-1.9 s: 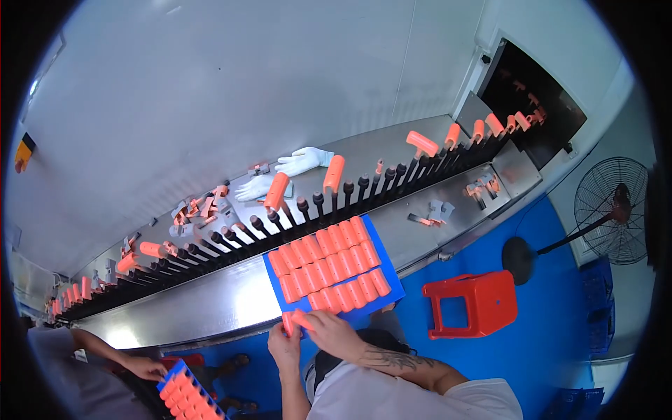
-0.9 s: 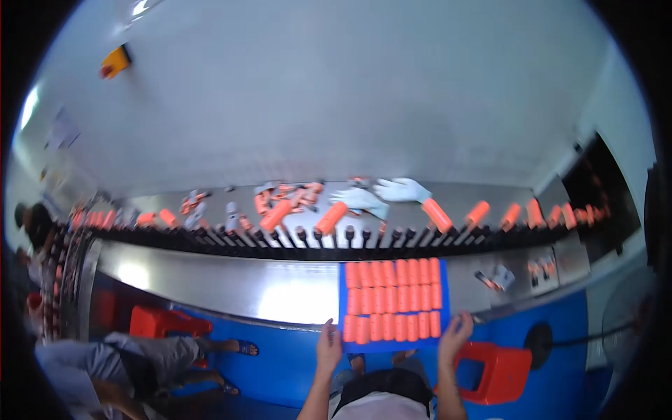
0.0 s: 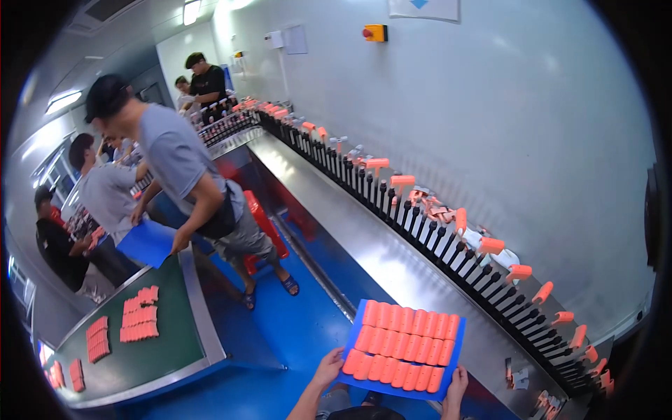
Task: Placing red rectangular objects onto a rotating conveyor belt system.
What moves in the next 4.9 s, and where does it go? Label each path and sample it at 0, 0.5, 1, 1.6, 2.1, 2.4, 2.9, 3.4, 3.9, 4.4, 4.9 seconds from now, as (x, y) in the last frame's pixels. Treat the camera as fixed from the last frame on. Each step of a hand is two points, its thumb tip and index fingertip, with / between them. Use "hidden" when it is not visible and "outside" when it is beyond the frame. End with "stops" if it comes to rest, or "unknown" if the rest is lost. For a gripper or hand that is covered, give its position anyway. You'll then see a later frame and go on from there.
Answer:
blue tray: (403, 350) (240, 389) (127, 386) (88, 363) (53, 363) hidden hidden hidden hidden hidden hidden
batch of red plastic shells: (404, 345) (237, 384) (124, 381) (84, 351) (47, 328) (36, 325) hidden (28, 293) (28, 293) (28, 293) hidden
red plastic shell: (352, 362) (197, 417) (108, 409) (71, 373) hidden hidden hidden hidden hidden hidden hidden
red plastic shell: (363, 365) (207, 419) (111, 409) (71, 375) hidden hidden hidden hidden hidden hidden hidden
left hand: (343, 361)/(345, 349) (201, 416)/(198, 400) (122, 415)/(120, 403) (85, 391)/(89, 381) unknown
right hand: (456, 370)/(453, 365) (326, 390)/(322, 380) (180, 395)/(182, 385) (128, 377)/(135, 368) (80, 381)/(86, 374) unknown

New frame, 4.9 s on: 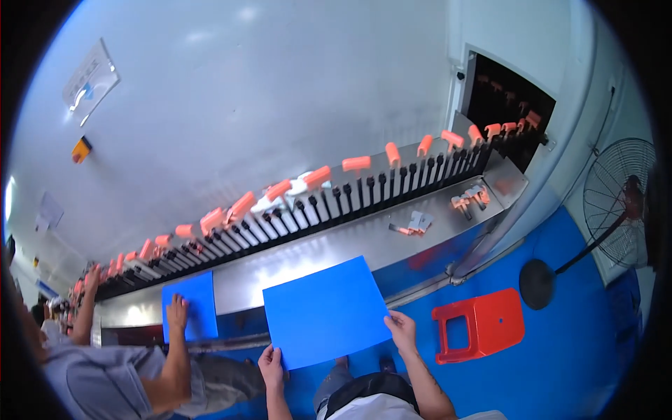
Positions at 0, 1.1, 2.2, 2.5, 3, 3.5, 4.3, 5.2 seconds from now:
blue tray: (326, 313) (381, 220) (386, 264) stops
red plastic shell: hidden (458, 77) (479, 81) (483, 134) (482, 114) (494, 106) (540, 67) (540, 67)
red plastic shell: hidden (434, 87) (412, 83) (471, 144) (475, 119) (489, 109) (539, 67) (539, 67)
red plastic shell: hidden hidden hidden hidden hidden (494, 58) (507, 42) (554, 79)
red plastic shell: hidden hidden hidden hidden hidden (478, 62) (495, 41) (531, 111)
left hand: (275, 349)/(274, 343) (364, 231)/(340, 221) (429, 83)/(414, 84) (475, 142)/(475, 131) (491, 118)/(477, 111) (504, 109)/(489, 100) (514, 28)/(509, 29) (551, 87)/(543, 88)
right hand: (382, 318)/(384, 310) (427, 132)/(429, 120) (485, 78)/(481, 70) (494, 135)/(491, 125) (496, 114)/(491, 105) (507, 103)/(502, 94) (522, 36)/(517, 33) (559, 89)/(554, 82)

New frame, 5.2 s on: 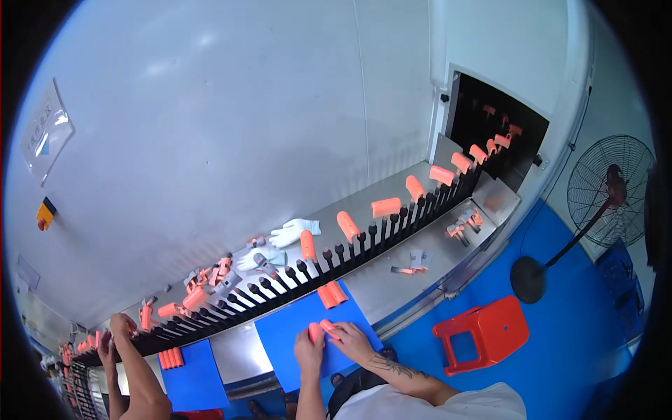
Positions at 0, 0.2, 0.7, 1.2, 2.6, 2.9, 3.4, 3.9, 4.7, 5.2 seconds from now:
red plastic shell: (330, 329) (343, 325) (364, 277) (420, 249) stops
red plastic shell: (315, 333) (332, 329) (412, 254) stops
red plastic shell: hidden hidden hidden (434, 184) (472, 254) (481, 253) (481, 212) (407, 257) stops
red plastic shell: hidden hidden hidden (400, 201) (453, 273) (461, 261) (467, 223) (409, 257) (387, 268) (387, 268)
red plastic shell: hidden hidden hidden hidden hidden hidden (508, 143) (500, 144) (524, 196) (526, 208)
red plastic shell: hidden hidden hidden hidden hidden hidden (519, 138) (519, 138) (539, 193) (541, 191)
left hand: (322, 335)/(310, 332) (340, 334)/(324, 326) (361, 307)/(344, 298) (393, 300)/(372, 294) (462, 278)/(460, 267) (476, 267)/(467, 260) (479, 230)/(471, 223) (516, 164)/(509, 160) (535, 200)/(528, 194) (542, 204)/(534, 195)
right hand: (334, 341)/(332, 328) (350, 341)/(347, 332) (382, 297)/(378, 289) (426, 277)/(425, 274) (482, 259)/(477, 247) (491, 262)/(485, 254) (490, 222)/(486, 215) (525, 140)/(523, 130) (545, 178)/(538, 171) (549, 200)/(544, 194)

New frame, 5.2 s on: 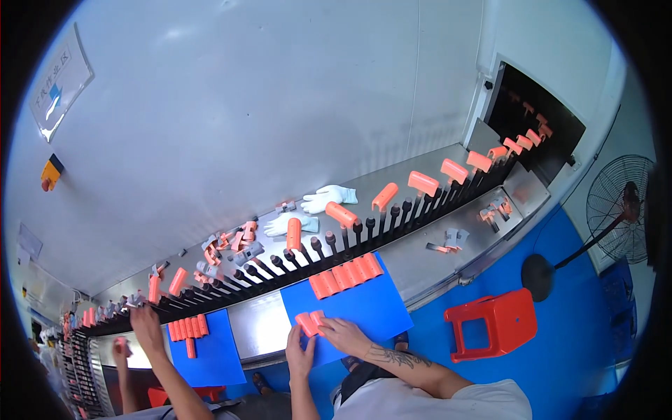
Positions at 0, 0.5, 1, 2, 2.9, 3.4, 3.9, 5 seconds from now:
red plastic shell: (319, 321) (339, 276) (457, 226) stops
red plastic shell: (307, 324) (335, 280) (445, 234) stops
red plastic shell: hidden hidden (478, 158) (512, 198) (535, 202) (434, 259) stops
red plastic shell: hidden hidden (446, 171) (473, 223) (524, 211) (425, 263) stops
red plastic shell: hidden hidden hidden hidden (544, 128) (542, 125) (556, 133) (564, 171)
red plastic shell: hidden hidden hidden hidden (528, 135) (523, 132) (519, 149) (548, 184)
left hand: (312, 337)/(299, 323) (336, 294)/(324, 283) (422, 276)/(425, 258) (475, 222)/(464, 219) (528, 221)/(516, 213) (547, 129)/(540, 133) (548, 143)/(539, 143) (565, 182)/(559, 177)
right hand: (328, 337)/(322, 326) (349, 293)/(346, 277) (466, 219)/(463, 213) (513, 208)/(508, 197) (536, 212)/(535, 205) (550, 123)/(550, 125) (565, 133)/(560, 128) (571, 171)/(569, 165)

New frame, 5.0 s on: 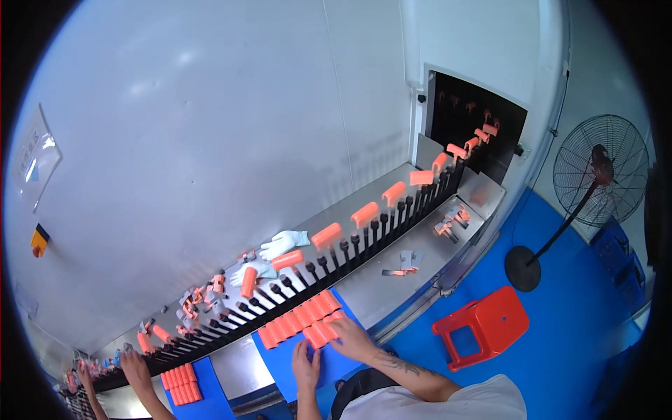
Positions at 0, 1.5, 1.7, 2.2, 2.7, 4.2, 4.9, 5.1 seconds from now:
red plastic shell: (323, 331) (413, 281) stops
red plastic shell: (313, 337) (397, 294) stops
red plastic shell: (327, 235) (427, 288) (429, 289) (428, 289) (446, 250) (405, 289) stops
red plastic shell: hidden (322, 241) (349, 262) (426, 286) (444, 252) (408, 289) stops
red plastic shell: hidden hidden hidden hidden hidden (477, 123) (513, 192) (512, 187)
red plastic shell: hidden hidden hidden hidden hidden (495, 214) (509, 199) (402, 298)
left hand: (317, 350)/(306, 342) (324, 251)/(316, 245) (362, 268)/(345, 267) (437, 292)/(422, 291) (453, 260)/(438, 261) (501, 214)/(494, 220) (511, 206)/(507, 195) (512, 200)/(505, 192)
right hand: (334, 335)/(332, 323) (438, 290)/(430, 281) (443, 286)/(435, 274) (451, 291)/(441, 283) (469, 249)/(463, 243) (482, 130)/(477, 131) (521, 200)/(515, 194) (521, 196)/(515, 191)

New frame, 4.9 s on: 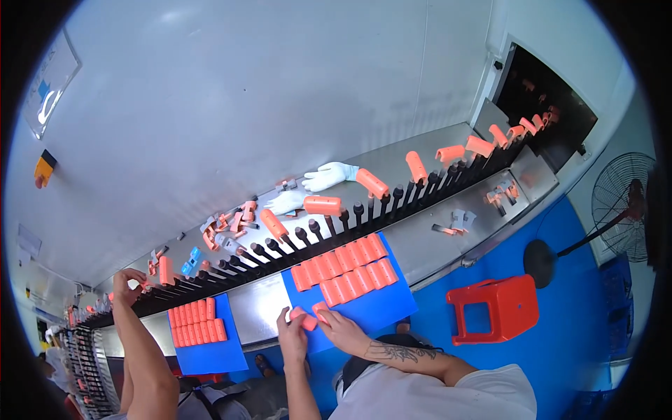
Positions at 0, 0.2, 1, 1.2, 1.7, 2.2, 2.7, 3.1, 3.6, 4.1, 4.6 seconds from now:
red plastic shell: (322, 313) (338, 301) (338, 294) stops
red plastic shell: (303, 319) (317, 302) (317, 302) (317, 302) (317, 302) (317, 302) (317, 302) (317, 302) (317, 302) (317, 302) hidden
red plastic shell: hidden hidden (481, 146) (480, 144) (482, 117) (531, 227) (543, 214) (569, 205) stops
red plastic shell: hidden hidden (446, 155) (446, 154) (417, 136) (516, 241) (530, 224) (566, 208) stops
red plastic shell: hidden hidden hidden hidden hidden hidden (556, 110) (556, 110) (552, 111) (537, 104) (565, 130)
left hand: (300, 329)/(304, 314) (315, 322)/(302, 308) (417, 257)/(410, 242) (440, 176)/(438, 153) (419, 145)/(409, 156) (513, 252)/(516, 240) (537, 237)/(532, 226) (561, 203)/(556, 192) (557, 117)/(554, 107) (545, 111)/(541, 106) (572, 132)/(565, 129)
right hand: (328, 330)/(321, 319) (340, 323)/(334, 311) (469, 189)/(468, 182) (480, 148)/(479, 149) (483, 140)/(475, 135) (529, 237)/(529, 226) (543, 228)/(540, 216) (574, 184)/(570, 179) (559, 117)/(557, 106) (554, 108)/(553, 107) (552, 107)/(549, 103)

